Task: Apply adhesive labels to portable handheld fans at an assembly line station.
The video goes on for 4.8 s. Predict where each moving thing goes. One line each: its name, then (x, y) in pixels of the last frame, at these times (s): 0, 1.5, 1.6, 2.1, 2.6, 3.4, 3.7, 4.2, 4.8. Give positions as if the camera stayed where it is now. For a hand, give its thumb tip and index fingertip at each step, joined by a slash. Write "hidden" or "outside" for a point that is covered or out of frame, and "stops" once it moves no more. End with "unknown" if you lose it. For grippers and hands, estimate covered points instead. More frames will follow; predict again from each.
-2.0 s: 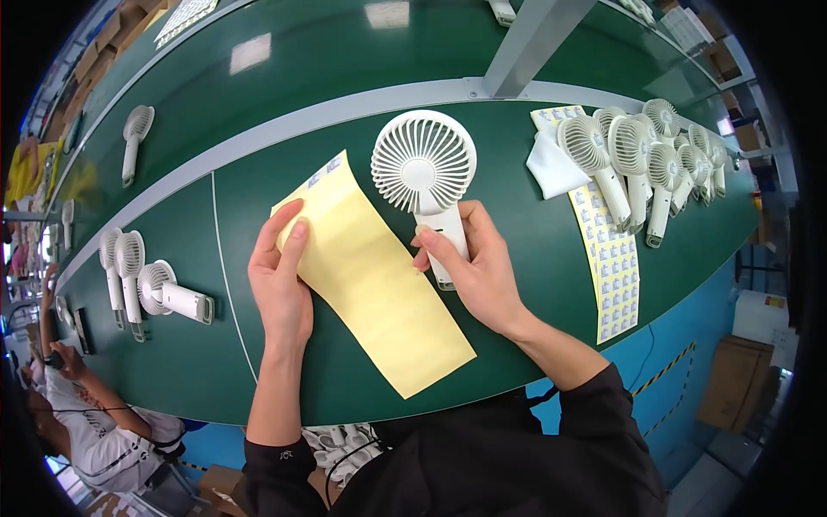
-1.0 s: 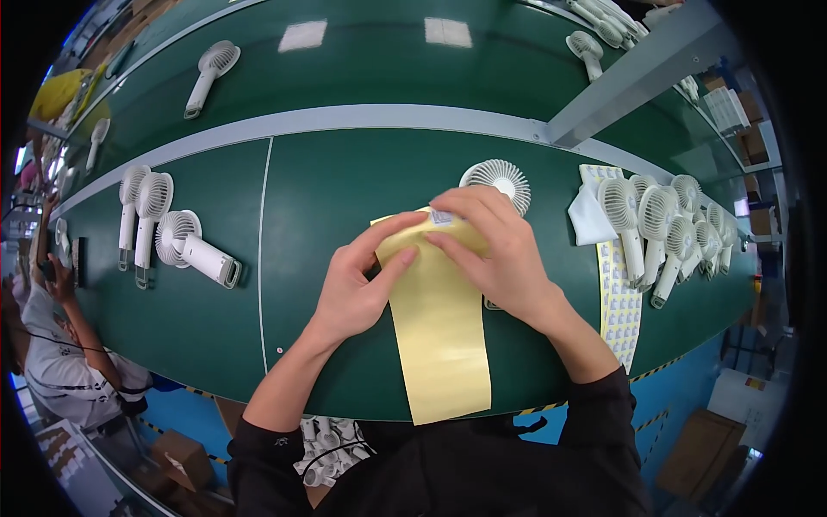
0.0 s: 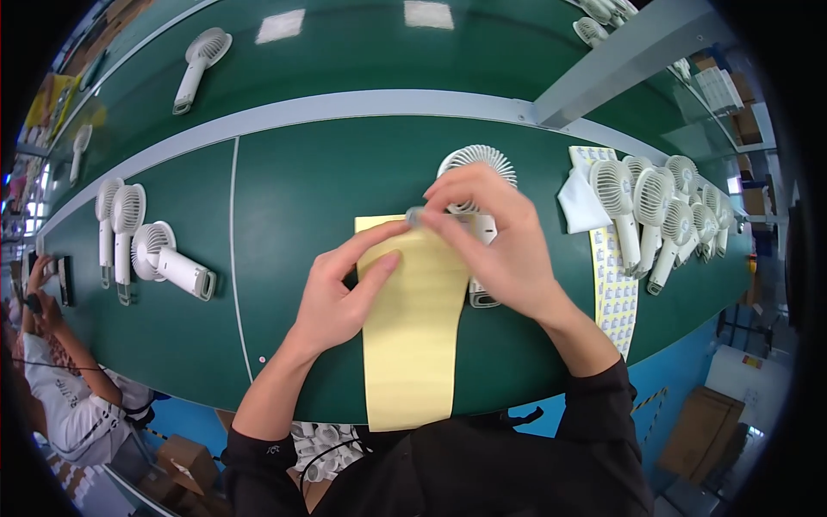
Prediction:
nearly empty yellow backing sheet: (411, 323) (403, 315) (403, 312) (426, 313) (433, 314) (401, 317) (407, 317) (406, 317) (415, 315)
small printed label: (415, 216) (476, 172) hidden hidden hidden (477, 181) (479, 183) (480, 180) hidden
small printed label: hidden (433, 211) (428, 213) (447, 211) (456, 212) (432, 216) stops
left hand: (396, 259)/(404, 225) (383, 245)/(391, 217) (381, 250)/(389, 220) (404, 236)/(415, 209) (415, 238)/(428, 210) (381, 251)/(391, 223) (383, 250)/(393, 222) (380, 251)/(390, 223) (393, 241)/(402, 211)
right hand: (439, 216)/(442, 200) (486, 173)/(497, 167) (485, 174)/(495, 168) (515, 171)/(524, 169) (531, 165)/(535, 165) (485, 181)/(494, 176) (489, 183)/(498, 178) (488, 183)/(497, 175) (481, 162)/(477, 145)

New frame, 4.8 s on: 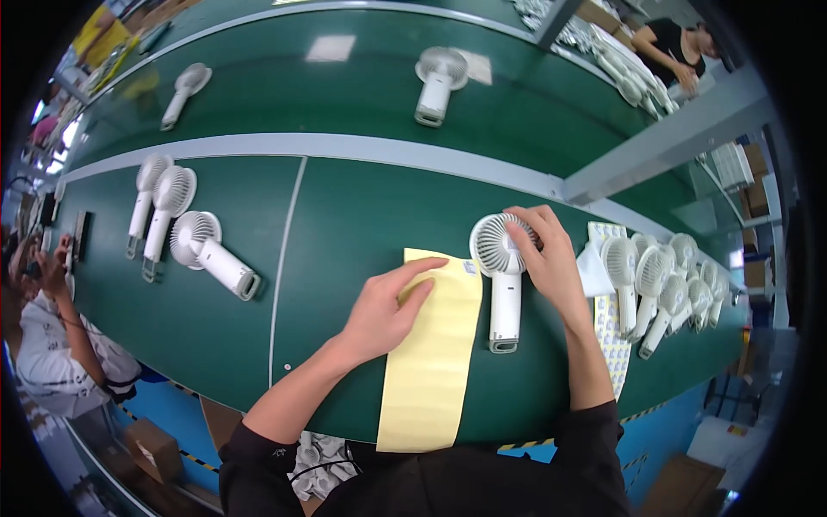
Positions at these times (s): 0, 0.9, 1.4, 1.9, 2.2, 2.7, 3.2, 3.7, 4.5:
white handheld fan: (505, 274) (520, 92) (563, 105) stops
white handheld fan: (438, 83) (438, 83) (489, 97) (539, 215) (568, 258) (529, 265) (436, 327) (448, 321) (535, 256)
nearly empty yellow backing sheet: (432, 352) (445, 340) (441, 338) (421, 343) (416, 347) (419, 349) (466, 370) (466, 370) (427, 335)
small printed label: (469, 266) (470, 253) (470, 245) (454, 249) (454, 256) (464, 260) (495, 272) (481, 259) (459, 239)
left hand: (431, 283)/(443, 259) (432, 255)/(440, 239) (428, 259)/(438, 244) (415, 265)/(425, 253) (412, 273)/(424, 259) (415, 293)/(425, 265) (467, 343)/(467, 306) (479, 334)/(481, 318) (411, 264)/(417, 245)
right hand: (512, 228)/(510, 212) (552, 97)/(560, 92) (488, 109)/(505, 109) (511, 209)/(510, 206) (535, 260)/(524, 254) (509, 288)/(490, 271) (435, 375)/(422, 336) (447, 356)/(444, 341) (510, 281)/(534, 270)

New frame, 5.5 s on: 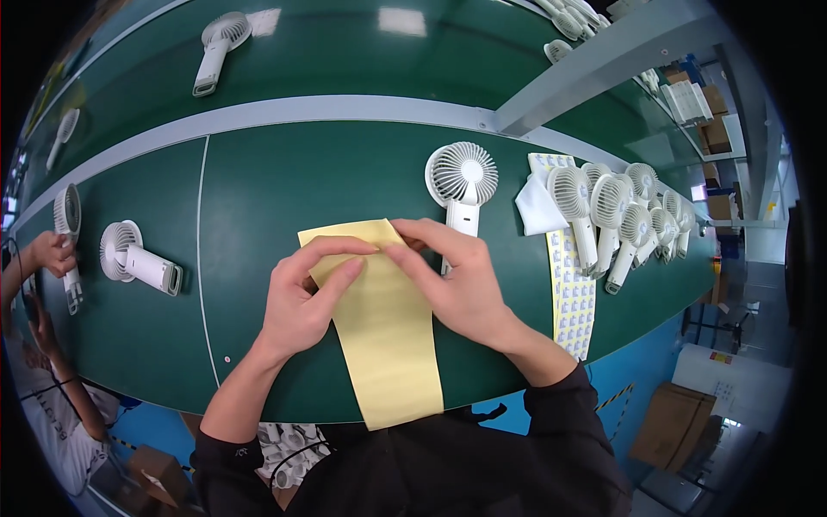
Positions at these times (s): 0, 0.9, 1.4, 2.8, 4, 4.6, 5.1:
white handheld fan: (463, 203) (463, 203) (463, 203) (442, 150) (558, 85) stops
white handheld fan: (220, 49) (220, 49) (220, 49) (220, 49) (410, 160) (331, 259) (323, 235)
nearly empty yellow backing sheet: (384, 326) (379, 327) (374, 317) (360, 320) (373, 318) (412, 292) (412, 292)
small printed label: hidden (384, 250) (466, 168) hidden hidden hidden hidden
left hand: (356, 265)/(367, 248) (367, 272)/(382, 245) (354, 267)/(365, 242) (340, 239)/(350, 221) (346, 239)/(351, 209) (362, 268)/(344, 201) (341, 253)/(338, 214)
right hand: (389, 257)/(391, 225) (406, 250)/(408, 234) (474, 171)/(477, 165) (430, 151)/(452, 96) (410, 186)/(392, 177) (346, 315)/(323, 264) (334, 290)/(336, 249)

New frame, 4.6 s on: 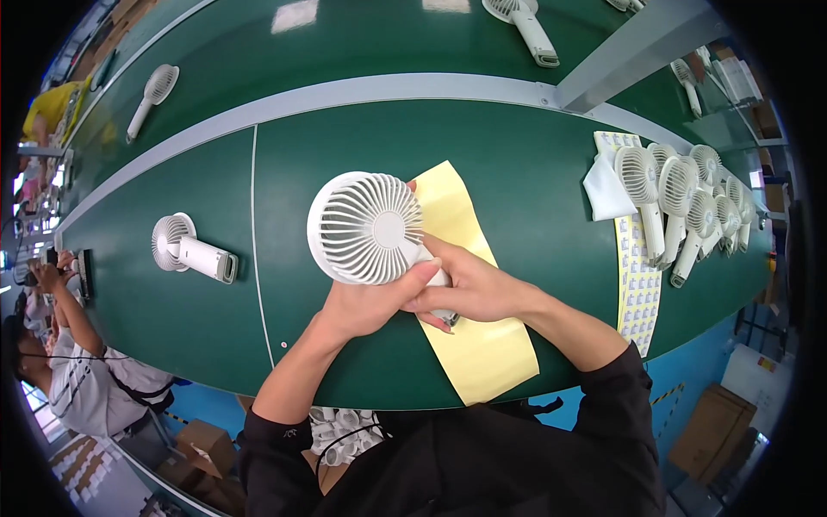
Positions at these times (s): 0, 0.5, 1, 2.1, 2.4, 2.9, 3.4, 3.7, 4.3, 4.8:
white handheld fan: (394, 246) (385, 220) (398, 234) (530, 204) (529, 186) stops
nearly empty yellow backing sheet: (470, 284) (470, 284) (470, 284) (442, 285) (433, 292) (376, 50) (532, 0) stops
full yellow sheet of labels: (637, 265) (637, 265) (637, 265) (637, 265) (637, 265) (637, 265) (637, 265) (626, 266) (652, 302) (722, 316)
left hand: (427, 253)/(407, 183) (405, 239)/(401, 197) (416, 260)/(415, 214) (388, 206)/(375, 168) (391, 214)/(378, 165) (284, 179)/(290, 160) (325, 180)/(329, 164) (355, 203)/(361, 189) (636, 304)/(652, 273) (651, 245)/(639, 213)
right hand: (409, 302)/(386, 249) (397, 277)/(400, 233) (406, 283)/(421, 240) (514, 233)/(528, 227) (526, 226)/(549, 203) (437, 17)/(429, 22) (585, 116)/(589, 102) (634, 310)/(665, 309) (687, 320)/(677, 342) (735, 366)/(726, 351)

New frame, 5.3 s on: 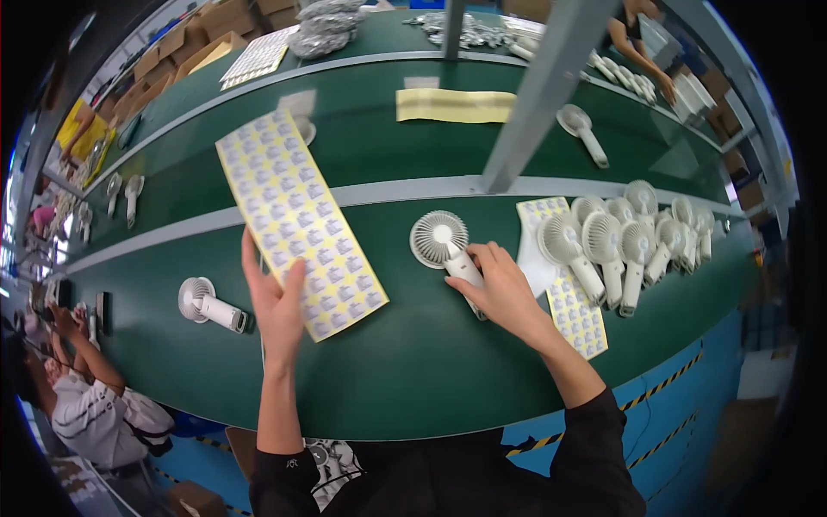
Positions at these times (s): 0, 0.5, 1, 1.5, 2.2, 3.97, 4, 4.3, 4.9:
white handheld fan: (452, 258) (387, 268) (387, 268) (387, 268) (387, 268) (336, 203) (334, 184) (303, 121) (303, 121)
white handheld fan: (304, 131) (304, 131) (304, 131) (304, 131) (304, 131) (304, 131) (304, 131) (397, 133) (377, 140)
full yellow sheet of labels: (300, 222) (316, 256) (294, 229) (312, 230) (300, 227) (240, 240) (242, 237) (244, 236) (262, 231)
small printed label: hidden (345, 323) (333, 270) (363, 266) (409, 249) hidden hidden hidden hidden
left hand: (301, 264)/(261, 230) (306, 271)/(302, 246) (328, 286)/(323, 261) (339, 289)/(337, 273) (322, 275)/(326, 261) (271, 266)/(273, 251) (272, 264)/(274, 249) (280, 261)/(284, 246) (302, 262)/(307, 248)
right hand: (452, 279)/(463, 253) (364, 312)/(369, 298) (376, 262)/(371, 234) (387, 275)/(372, 249) (415, 255)/(418, 247) (346, 214)/(351, 162) (339, 186)/(347, 139) (383, 107)/(412, 106) (389, 147)/(398, 151)

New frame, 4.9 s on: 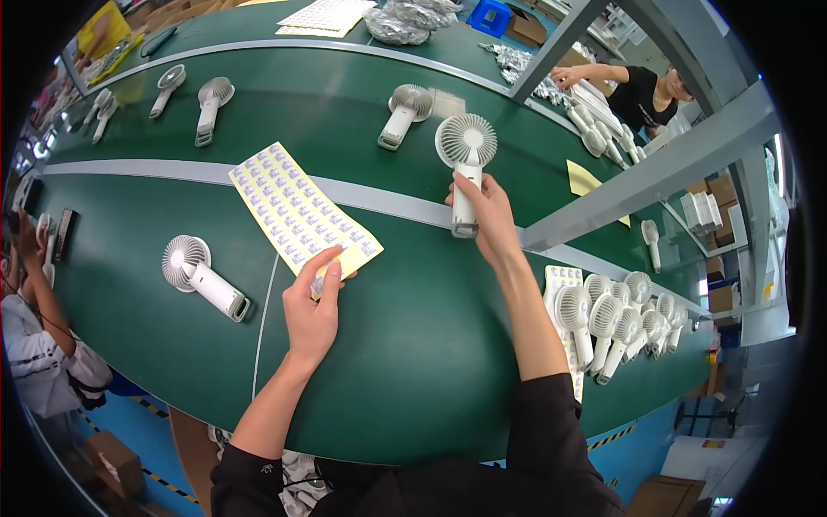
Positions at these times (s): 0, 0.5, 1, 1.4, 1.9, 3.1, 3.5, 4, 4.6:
white handheld fan: (467, 168) (447, 252) (381, 317) (431, 293) (473, 292) (477, 293) (464, 308) (462, 291) (462, 291)
full yellow sheet of labels: (301, 213) (332, 218) (348, 225) (325, 212) (363, 224) (380, 232) (385, 234) (399, 243) (371, 231)
small printed label: hidden hidden hidden hidden hidden (368, 293) (374, 297) (386, 307) (462, 274)
left hand: (338, 264)/(343, 248) (359, 284)/(361, 260) (396, 332)/(395, 307) (343, 274)/(346, 243) (357, 286)/(359, 266) (365, 298)/(371, 277) (375, 304)/(378, 284) (383, 312)/(389, 293) (377, 312)/(375, 275)
right hand: (460, 174)/(460, 179) (442, 277)/(426, 267) (384, 353)/(364, 318) (413, 334)/(422, 319) (450, 322)/(467, 313) (461, 319)/(477, 311) (461, 330)/(480, 318) (414, 321)/(415, 295) (470, 275)/(473, 269)

